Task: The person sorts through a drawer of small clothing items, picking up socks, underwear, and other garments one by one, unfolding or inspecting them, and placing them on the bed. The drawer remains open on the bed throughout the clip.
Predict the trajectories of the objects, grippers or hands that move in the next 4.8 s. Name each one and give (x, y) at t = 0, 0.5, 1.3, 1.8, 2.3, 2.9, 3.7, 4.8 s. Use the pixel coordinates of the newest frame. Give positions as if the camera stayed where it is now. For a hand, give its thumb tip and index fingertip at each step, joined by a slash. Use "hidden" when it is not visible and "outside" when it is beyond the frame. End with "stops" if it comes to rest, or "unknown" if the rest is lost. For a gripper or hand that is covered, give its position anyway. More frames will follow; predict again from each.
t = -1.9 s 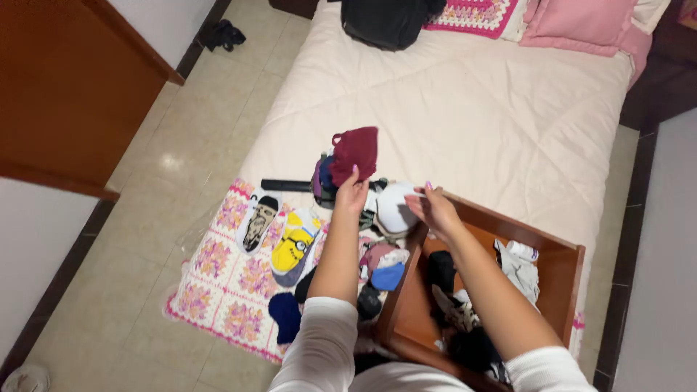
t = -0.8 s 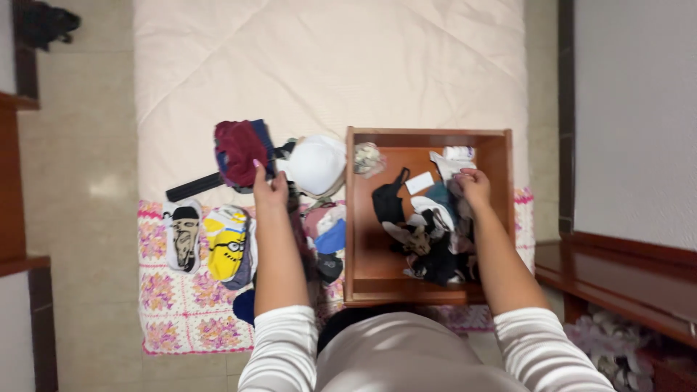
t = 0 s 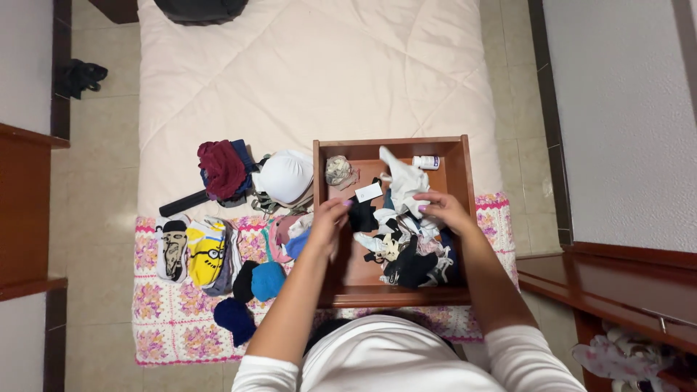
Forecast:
white underwear: (406, 185) (446, 204) (502, 347) (414, 292) (406, 333) (383, 366) (364, 311) (339, 259)
left hand: (349, 200)/(342, 199) (431, 228)/(426, 195) outside/(401, 306) (370, 212)/(383, 184) (346, 298)/(347, 269) (321, 264)/(244, 207) (365, 293)/(374, 266) (331, 238)/(330, 215)
right hand: (418, 211)/(415, 196) (397, 250)/(437, 197) (577, 169)/(557, 129) (478, 264)/(457, 172) (462, 235)/(454, 193) (384, 316)/(371, 268) (378, 303)/(371, 275) (377, 219)/(327, 221)

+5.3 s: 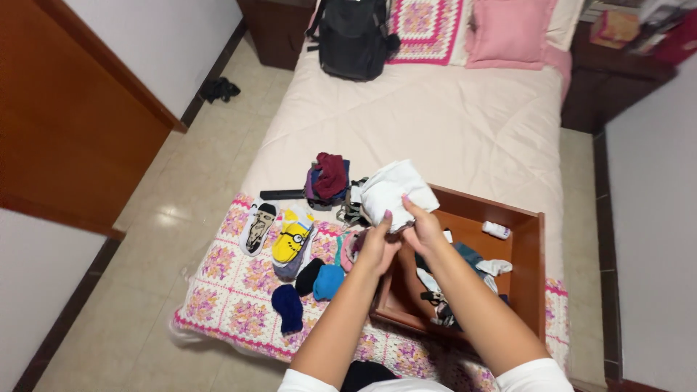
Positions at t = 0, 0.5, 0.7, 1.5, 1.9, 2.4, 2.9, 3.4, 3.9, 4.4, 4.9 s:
white underwear: (396, 194) (353, 172) (332, 175) (326, 180) (322, 176) stops
beige and black patterned sock: (452, 290) (452, 290) (452, 290) (452, 290) (452, 290) (452, 290) (465, 295) (456, 253) (520, 250) (394, 238) (277, 228)
white ankle sock: hidden hidden hidden hidden hidden hidden hidden hidden (429, 286) (426, 293) (423, 300)
left hand: (395, 199)/(394, 205) (351, 175)/(339, 173) (333, 176)/(317, 177) (331, 189)/(327, 171) (378, 191)/(374, 173) (452, 298)/(456, 273) (457, 300)/(450, 288) (449, 265)/(447, 257) (438, 299)/(431, 288) (388, 232)/(383, 225) (284, 234)/(276, 227)
right hand: (401, 194)/(399, 186) (359, 174)/(368, 171) (347, 180)/(358, 165) (333, 197)/(333, 179) (389, 216)/(389, 203) (487, 311)/(491, 293) (481, 323)/(485, 310) (480, 292)/(492, 271) (520, 245)/(530, 244) (418, 244)/(422, 232) (283, 234)/(288, 227)

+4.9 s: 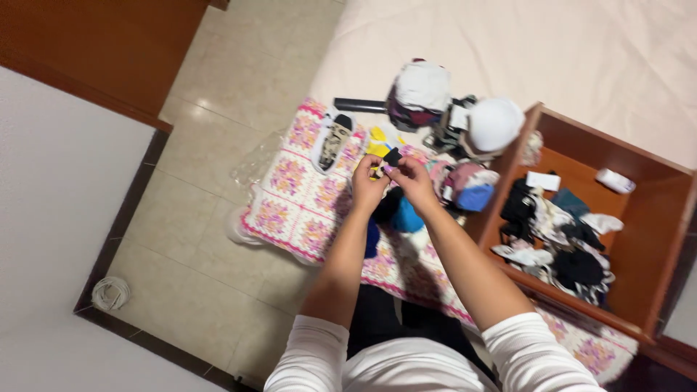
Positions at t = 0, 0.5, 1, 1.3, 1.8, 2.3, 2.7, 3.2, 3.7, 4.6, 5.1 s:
beige and black patterned sock: (386, 164) (318, 149) (330, 136) (327, 132) (328, 143) stops
white ankle sock: (523, 256) (523, 256) (523, 256) (523, 256) (523, 256) (527, 250) (535, 241) (513, 231) (518, 235) (492, 239) (499, 245)
gray ankle sock: hidden hidden hidden hidden hidden hidden (574, 267) (574, 267) (574, 267) (554, 266) (591, 260)
black underwear: (578, 269) (578, 269) (578, 269) (578, 269) (578, 269) (578, 269) (559, 271) (579, 250) (650, 239) (597, 263) (597, 263)
brown strappy garment: hidden hidden hidden hidden hidden hidden hidden hidden (651, 216) (601, 227) (601, 227)
left hand: (391, 171)/(382, 162) (311, 143)/(308, 141) (325, 148)/(313, 150) (321, 161)/(320, 144) (333, 146)/(323, 133) (521, 246)/(527, 244) (528, 244)/(531, 239) (523, 219)/(516, 217) (528, 227)/(521, 223) (506, 231)/(498, 233) (510, 247)/(498, 236)
right hand: (390, 171)/(395, 164) (330, 139)/(333, 137) (340, 119)/(349, 119) (328, 130)/(332, 126) (345, 155)/(348, 146) (537, 257)/(533, 250) (559, 279)/(560, 271) (588, 257)/(593, 256) (675, 243)/(686, 233) (536, 268)/(545, 257) (572, 255)/(574, 250)

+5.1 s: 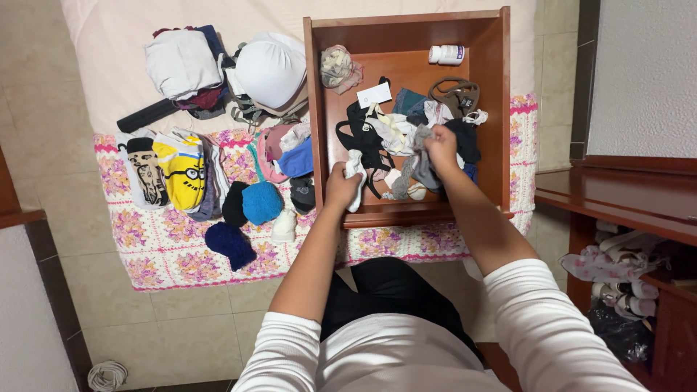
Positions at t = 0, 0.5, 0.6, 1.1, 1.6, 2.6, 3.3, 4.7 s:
white ankle sock: (355, 176) (357, 167) (357, 166) (359, 169) (379, 168) (378, 162) (263, 180) (120, 256)
gray ankle sock: (414, 161) (406, 178) (414, 158) (395, 142) (478, 142) (420, 154) (286, 176) outside
left hand: (361, 174)/(351, 167) (363, 170)/(353, 161) (363, 167)/(353, 159) (368, 175)/(357, 166) (375, 167)/(373, 152) (359, 181)/(358, 170) (232, 185)/(232, 181) (122, 254)/(58, 220)
right hand: (423, 148)/(422, 141) (415, 180)/(410, 175) (420, 161)/(420, 154) (395, 165)/(394, 152) (461, 145)/(467, 133) (402, 151)/(415, 131) (294, 163)/(309, 156) (48, 246)/(68, 237)

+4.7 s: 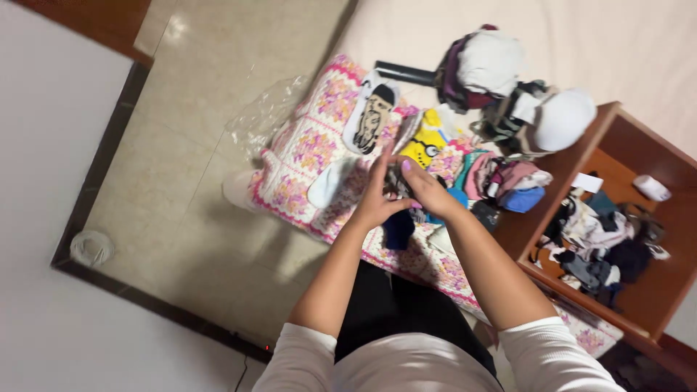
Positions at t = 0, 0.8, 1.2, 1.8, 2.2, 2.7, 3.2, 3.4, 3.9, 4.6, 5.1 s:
gray ankle sock: (399, 177) (471, 169) (553, 155) outside (631, 131) (547, 123) (599, 168) (641, 174) (690, 195) (694, 155) (651, 146)
left hand: (420, 200)/(388, 139) (468, 173)/(466, 155) (514, 173)/(565, 149) (673, 123)/outside (663, 101)/(680, 11) (476, 81)/(458, 66) (571, 143)/(552, 166) (657, 156)/(628, 165) (686, 201)/outside (630, 187)/(643, 171) (584, 160)/(606, 156)
right hand: (398, 159)/(382, 157) (506, 187)/(507, 154) (545, 171)/(554, 161) outside (635, 156)/(648, 153) (591, 187)/(610, 183) (595, 200)/(625, 195) (605, 206)/(644, 191) (662, 196)/outside outside outside

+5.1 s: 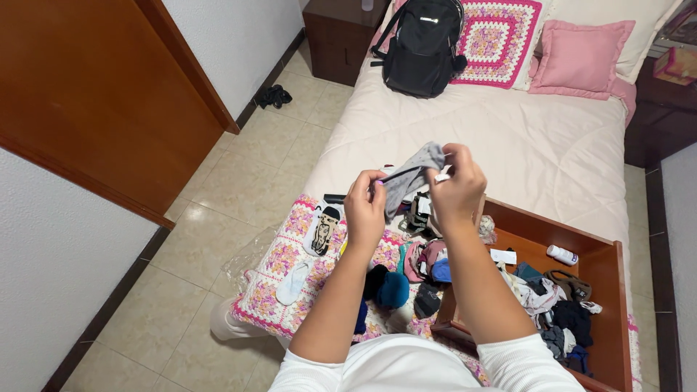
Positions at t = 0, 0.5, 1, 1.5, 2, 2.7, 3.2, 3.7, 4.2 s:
beige and black patterned sock: (323, 231) (323, 231) (323, 231) (323, 231) (323, 231) (323, 231) (323, 231) (321, 227) (319, 217)
gray ankle sock: (409, 176) (411, 185) (415, 184) (409, 183) (381, 203) (337, 231) (331, 232) (330, 230) (328, 220)
left hand: (377, 184)/(385, 180) (389, 193)/(385, 187) (384, 204)/(395, 193) (400, 205)/(392, 202) (361, 220)/(361, 212) (332, 243)/(329, 244) (331, 252)/(325, 254) (331, 247)/(318, 244) (326, 239)/(317, 234)
right hand: (435, 169)/(443, 154) (435, 171)/(435, 163) (444, 162)/(443, 163) (430, 166)/(429, 165) (407, 189)/(401, 170) (340, 216)/(337, 210) (333, 216)/(328, 208) (337, 221)/(329, 206) (336, 214)/(332, 203)

